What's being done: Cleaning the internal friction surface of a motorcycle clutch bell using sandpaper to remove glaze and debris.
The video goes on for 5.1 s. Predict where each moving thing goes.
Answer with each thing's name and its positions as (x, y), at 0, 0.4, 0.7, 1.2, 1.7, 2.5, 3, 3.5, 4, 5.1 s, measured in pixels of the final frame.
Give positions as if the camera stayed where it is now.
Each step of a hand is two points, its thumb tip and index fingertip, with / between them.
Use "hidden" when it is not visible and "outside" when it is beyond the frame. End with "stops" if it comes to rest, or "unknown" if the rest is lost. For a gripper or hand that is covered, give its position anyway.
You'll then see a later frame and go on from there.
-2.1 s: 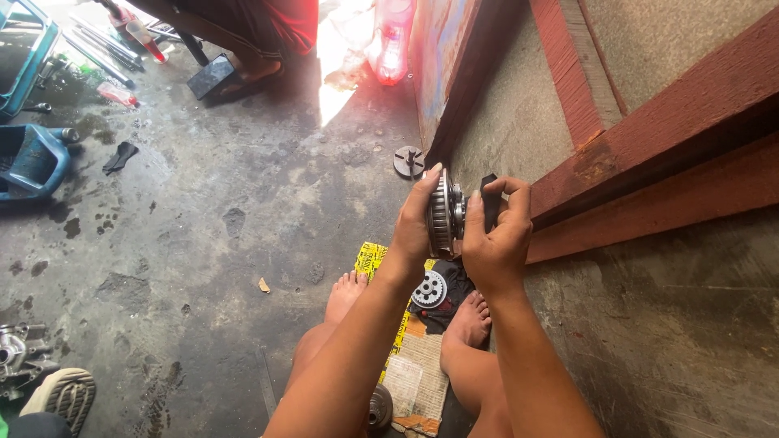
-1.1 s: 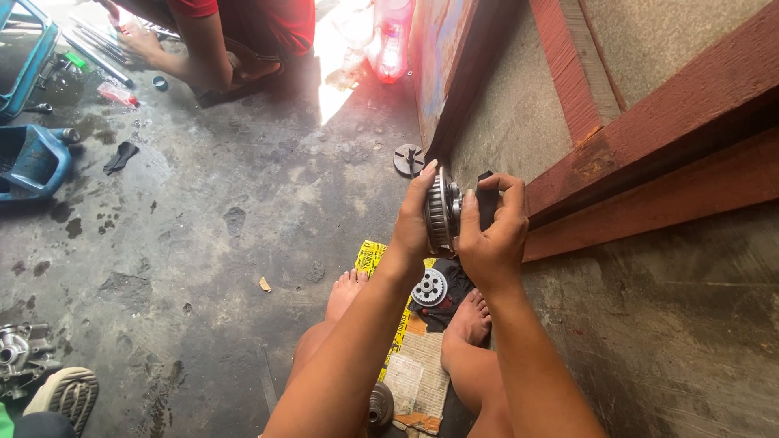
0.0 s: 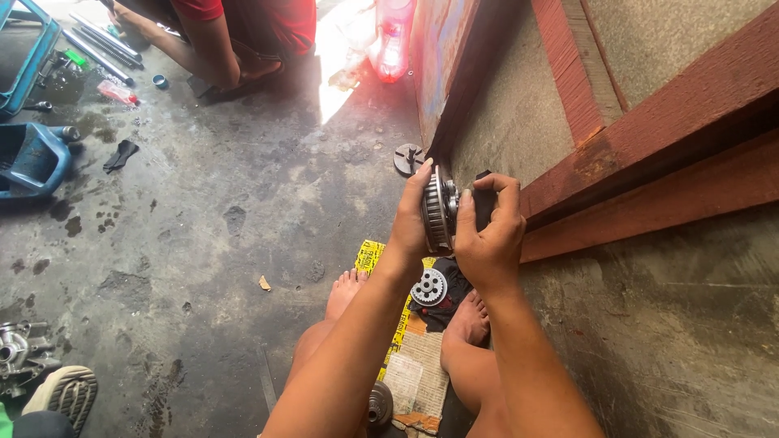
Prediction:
ribbed metal clutch assembly: (439, 212) (431, 209) (421, 208) (412, 205) (398, 204) (399, 201) (380, 197) (397, 200) (402, 200) (404, 198)
black sandpaper piece: (483, 200) (477, 198) (456, 203) (450, 208) (433, 189) (421, 182) (415, 200) (424, 204) (427, 203) (433, 197)
left hand: (424, 178)/(435, 168) (415, 172)/(432, 163) (409, 175)/(417, 168) (392, 172)/(412, 164) (368, 167)/(404, 172) (370, 170)/(404, 175) (347, 163)/(385, 172) (389, 171)/(402, 163) (387, 177)/(399, 156) (384, 167)/(410, 170)
right hand: (468, 194)/(474, 191) (463, 192)/(468, 185) (448, 199)/(448, 175) (458, 190)/(464, 169) (427, 204)/(441, 169) (419, 207)/(430, 174) (405, 215)/(419, 180) (431, 204)/(428, 172) (426, 211)/(428, 172) (422, 209)/(429, 167)

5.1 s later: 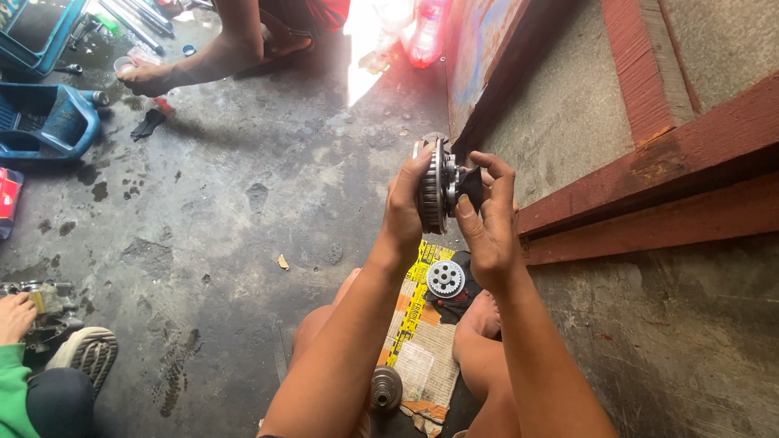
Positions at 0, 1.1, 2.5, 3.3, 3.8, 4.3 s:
left hand: (420, 152)/(445, 158) (419, 157)/(446, 151) (416, 153)/(436, 153) (418, 152)/(442, 155) (450, 161)/(438, 137) (452, 171)/(440, 133)
right hand: (460, 198)/(469, 155) (464, 194)/(467, 159) (494, 178)/(511, 153) (497, 177)/(497, 151) (477, 194)/(490, 155) (488, 194)/(484, 150)

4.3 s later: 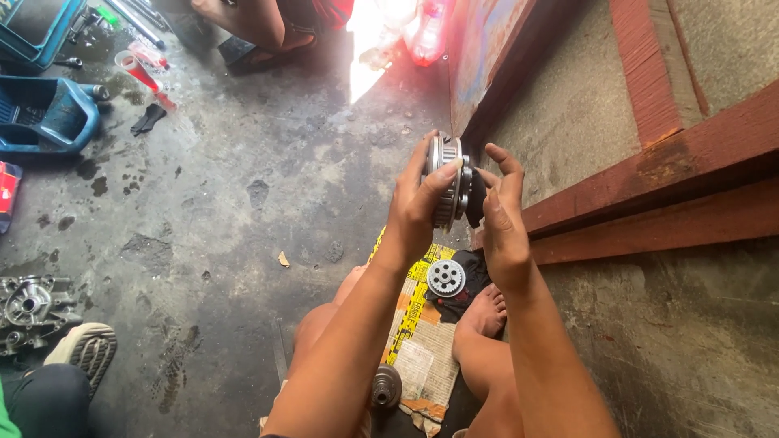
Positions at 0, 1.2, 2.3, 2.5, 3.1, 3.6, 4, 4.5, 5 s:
ribbed metal clutch assembly: (447, 181) (389, 164) (442, 179) (440, 181) (432, 186) (446, 188) (483, 183) (459, 193) (436, 181)
black sandpaper piece: (476, 197) (533, 172) (468, 192) (467, 190) (458, 177) (468, 186) (476, 194) (486, 203) (481, 192)
left hand: (455, 169)/(443, 130) (346, 123)/(393, 130) (450, 162)/(441, 134) (452, 165)/(434, 127) (417, 154)/(447, 150) (435, 141)/(450, 171) (504, 223)/(459, 123) (426, 140)/(455, 177) (419, 150)/(447, 148)
right hand: (492, 193)/(488, 148) (537, 170)/(554, 139) (482, 190)/(492, 158) (472, 193)/(483, 158) (459, 196)/(471, 146) (473, 173)/(479, 153) (534, 164)/(525, 168) (503, 172)/(502, 156) (498, 171)/(509, 145)

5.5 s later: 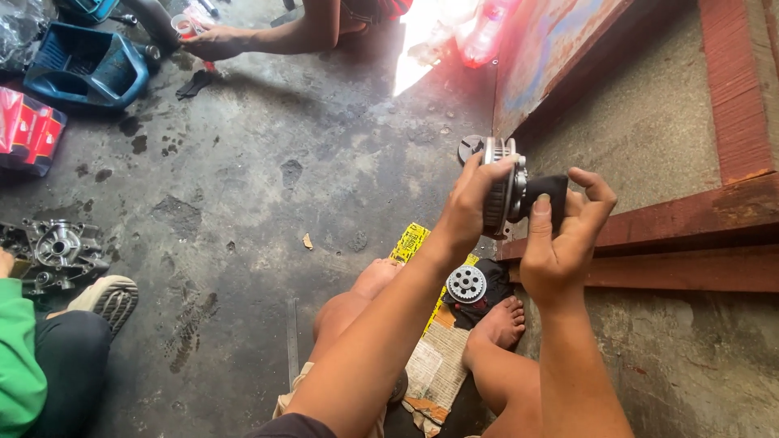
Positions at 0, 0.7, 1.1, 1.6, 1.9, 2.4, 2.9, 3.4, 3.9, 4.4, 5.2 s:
ribbed metal clutch assembly: (503, 187) (505, 178) (495, 183) (503, 189) (482, 196) (491, 196) (504, 197) (504, 182) (485, 184) (516, 180) (502, 194)
black sandpaper piece: (545, 197) (534, 196) (526, 193) (532, 203) (510, 195) (519, 201) (531, 201) (526, 211) (553, 189) (534, 214) (529, 209)
left hand: (508, 157)/(511, 155) (531, 183)/(494, 134) (508, 162)/(502, 139) (510, 178)/(505, 147) (462, 150)/(500, 173) (484, 149)/(507, 177) (504, 151)/(522, 185) (537, 183)/(493, 145) (465, 141)/(496, 154) (545, 196)/(517, 136) (516, 165)/(507, 172)
right hand: (544, 200)/(570, 172) (540, 207)/(549, 168) (518, 207)/(538, 166) (537, 215)/(545, 168) (503, 212)/(517, 167) (517, 222)/(529, 167) (534, 223)/(543, 165) (587, 202)/(550, 167) (578, 193)/(608, 168) (575, 210)/(565, 171) (543, 188)/(557, 163)

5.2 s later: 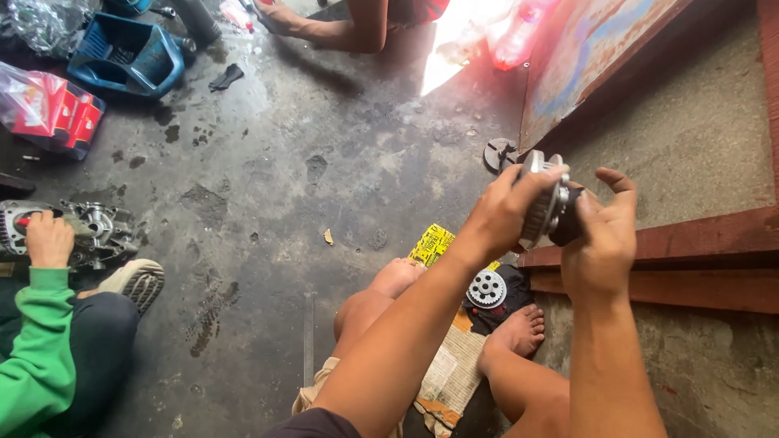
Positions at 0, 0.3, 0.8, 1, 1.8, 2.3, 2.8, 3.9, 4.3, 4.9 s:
ribbed metal clutch assembly: (543, 200) (526, 188) (536, 190) (540, 190) (534, 203) (543, 182) (544, 185) (537, 195) (551, 193) (538, 198)
black sandpaper piece: (568, 217) (601, 212) (570, 214) (562, 218) (569, 210) (573, 204) hidden (564, 193) (573, 195) (570, 186)
left hand: (564, 171)/(547, 177) (521, 149)/(541, 170) (544, 163)/(544, 169) (555, 176)/(541, 158) (526, 150)/(549, 186) (544, 166)/(562, 151) (569, 164)/(553, 139) (536, 148)/(554, 180) (583, 184)/(550, 151) (551, 154)/(545, 166)
right hand: (586, 196)/(602, 171) (650, 211)/(686, 183) (591, 206)/(623, 185) (585, 209)/(582, 175) (568, 211)/(610, 179) (584, 217)/(631, 186) (550, 217)/(604, 175) (570, 197)/(559, 197) (581, 202)/(559, 170) (559, 201)/(534, 172)

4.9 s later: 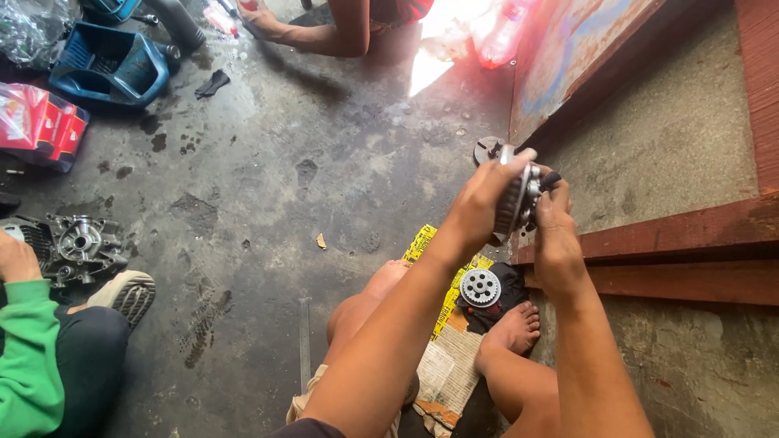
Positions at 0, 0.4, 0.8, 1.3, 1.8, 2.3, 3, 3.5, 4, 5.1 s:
ribbed metal clutch assembly: (517, 195) (514, 203) (531, 197) (538, 183) (514, 195) (501, 195) (457, 220) (466, 223) (513, 213) (513, 207)
black sandpaper piece: (549, 181) (548, 183) (548, 186) (548, 191) (547, 195) (538, 183) (509, 209) (493, 229) (543, 203) (567, 209)
left hand: (526, 151)/(525, 162) (494, 142)/(527, 185) (509, 150)/(522, 188) (575, 201)/(535, 120) (522, 157)/(526, 147) (501, 150)/(510, 153) (442, 188)/(466, 185) (484, 211)/(469, 179) (501, 151)/(535, 193) (500, 169)/(516, 162)
right hand: (539, 197)/(513, 169) (548, 199)/(520, 172) (579, 183)/(525, 185) (582, 189)/(533, 207) (550, 197)/(539, 168) (531, 192)/(517, 214) (499, 216)/(493, 225) (503, 233)/(505, 206) (544, 210)/(554, 192) (574, 205)/(590, 187)

